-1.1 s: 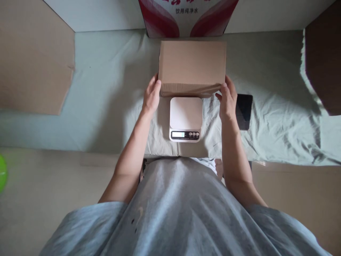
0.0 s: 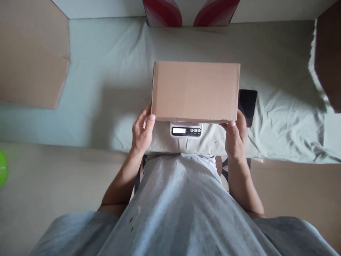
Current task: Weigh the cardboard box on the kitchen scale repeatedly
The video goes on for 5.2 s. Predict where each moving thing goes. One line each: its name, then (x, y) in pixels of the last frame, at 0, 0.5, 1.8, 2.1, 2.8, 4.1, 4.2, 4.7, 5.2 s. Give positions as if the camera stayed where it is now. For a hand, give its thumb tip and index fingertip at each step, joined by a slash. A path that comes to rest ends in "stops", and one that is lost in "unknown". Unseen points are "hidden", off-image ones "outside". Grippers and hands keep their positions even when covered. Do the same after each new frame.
small brown cardboard box: (196, 92) (195, 95) (199, 86) (209, 42) (194, 60) (195, 60) (194, 60) (204, 54) (195, 88)
left hand: (151, 117)/(152, 105) (133, 114)/(137, 101) (160, 111)/(157, 97) (161, 74)/(155, 59) (155, 71)/(155, 66) (157, 80)/(157, 74) (157, 75)/(159, 69) (145, 84)/(153, 68) (149, 116)/(153, 97)
right hand: (232, 122)/(229, 107) (253, 118)/(248, 105) unknown

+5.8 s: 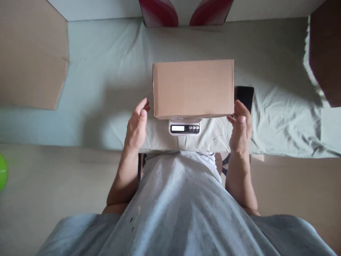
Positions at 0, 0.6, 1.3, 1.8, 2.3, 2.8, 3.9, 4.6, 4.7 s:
small brown cardboard box: (193, 89) (193, 89) (195, 76) (198, 46) (192, 60) (192, 59) (192, 60) (195, 71) (195, 83)
left hand: (142, 112)/(146, 99) (146, 112)/(147, 98) (152, 104)/(149, 89) (158, 67)/(154, 57) (161, 69)/(158, 65) (151, 100)/(151, 95) (158, 68)/(157, 65) (150, 91)/(147, 79) (152, 102)/(150, 91)
right hand: (241, 117)/(237, 101) (243, 115)/(241, 100) (238, 111)/(235, 94) (234, 73)/(234, 59) (224, 76)/(223, 68) (230, 101)/(234, 92) (224, 75)/(226, 64) (239, 95)/(242, 83) (235, 104)/(236, 94)

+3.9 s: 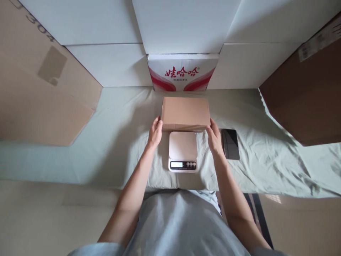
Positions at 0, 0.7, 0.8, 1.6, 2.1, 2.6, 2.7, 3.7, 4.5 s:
small brown cardboard box: (185, 114) (187, 124) (188, 131) (187, 138) (187, 138) (187, 138) (187, 136) (185, 113) (185, 113)
left hand: (161, 120)/(161, 116) (155, 139)/(154, 129) (156, 146)/(154, 136) (152, 151)/(151, 141) (147, 149)/(146, 141) (150, 152)/(152, 142) (156, 150)/(156, 140) (165, 120)/(162, 115) (159, 149)/(160, 145)
right hand: (208, 126)/(209, 118) (219, 143)/(220, 134) (218, 148)/(218, 140) (224, 154)/(222, 144) (229, 154)/(225, 144) (224, 155)/(219, 145) (219, 153)/(215, 143) (209, 123)/(206, 118) (211, 148)/(209, 145)

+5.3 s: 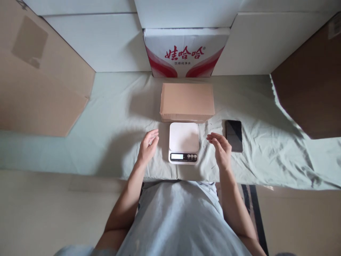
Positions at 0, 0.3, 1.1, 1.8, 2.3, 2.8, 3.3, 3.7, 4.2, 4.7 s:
small brown cardboard box: (188, 102) (187, 102) (193, 112) (190, 130) (189, 130) (189, 130) (190, 130) (194, 110) (190, 99) (188, 103)
left hand: (158, 135)/(158, 130) (160, 111)/(157, 107) (159, 132)/(155, 120) (160, 148)/(156, 137) (148, 143)/(144, 132) (154, 144)/(147, 132) (157, 146)/(152, 133) (163, 132)/(158, 119) (168, 110)/(163, 104) (162, 109)/(160, 105)
right hand: (214, 137)/(212, 133) (214, 116)/(214, 109) (232, 136)/(227, 125) (223, 151)/(221, 141) (235, 149)/(229, 139) (230, 147)/(227, 138) (227, 148)/(223, 137) (227, 135)/(225, 122) (214, 115)/(215, 106) (216, 115)/(217, 107)

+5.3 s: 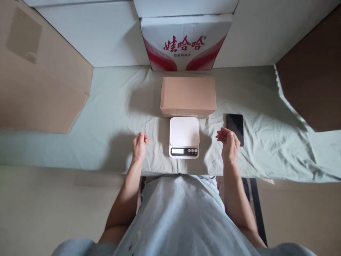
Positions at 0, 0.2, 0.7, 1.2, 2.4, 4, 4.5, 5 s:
small brown cardboard box: (189, 96) (189, 96) (188, 96) (193, 86) (189, 123) (196, 94) (190, 92) (189, 95)
left hand: (143, 132)/(146, 139) (142, 130)/(146, 137) (162, 109)/(162, 104) (162, 106)/(162, 99) (153, 141)/(150, 132) (157, 116)/(155, 103) (164, 98)/(163, 94) (163, 102)/(163, 98)
right hand: (230, 131)/(222, 129) (230, 129)/(222, 127) (215, 115)/(215, 107) (223, 111)/(222, 97) (230, 148)/(227, 136) unknown

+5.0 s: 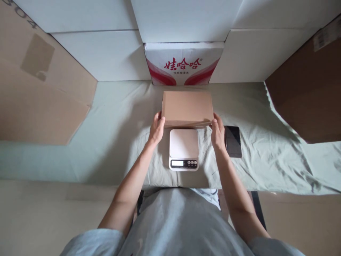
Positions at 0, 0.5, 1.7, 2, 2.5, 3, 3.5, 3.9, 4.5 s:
small brown cardboard box: (188, 109) (188, 110) (187, 107) (192, 108) (188, 135) (188, 137) (188, 137) (188, 137) (191, 105)
left hand: (164, 116)/(163, 111) (149, 145)/(152, 152) (164, 116)/(162, 109) (158, 126)/(155, 114) (157, 153)/(153, 142) (159, 155)/(153, 142) (149, 151)/(145, 137) (153, 153)/(151, 140) (163, 121)/(159, 110)
right hand: (215, 121)/(213, 114) (223, 148)/(216, 150) (213, 119)/(212, 110) (227, 128)/(226, 116) (219, 156)/(219, 143) (221, 157)/(220, 144) (231, 155)/(227, 142) (226, 155)/(222, 143) (221, 126)/(218, 116)

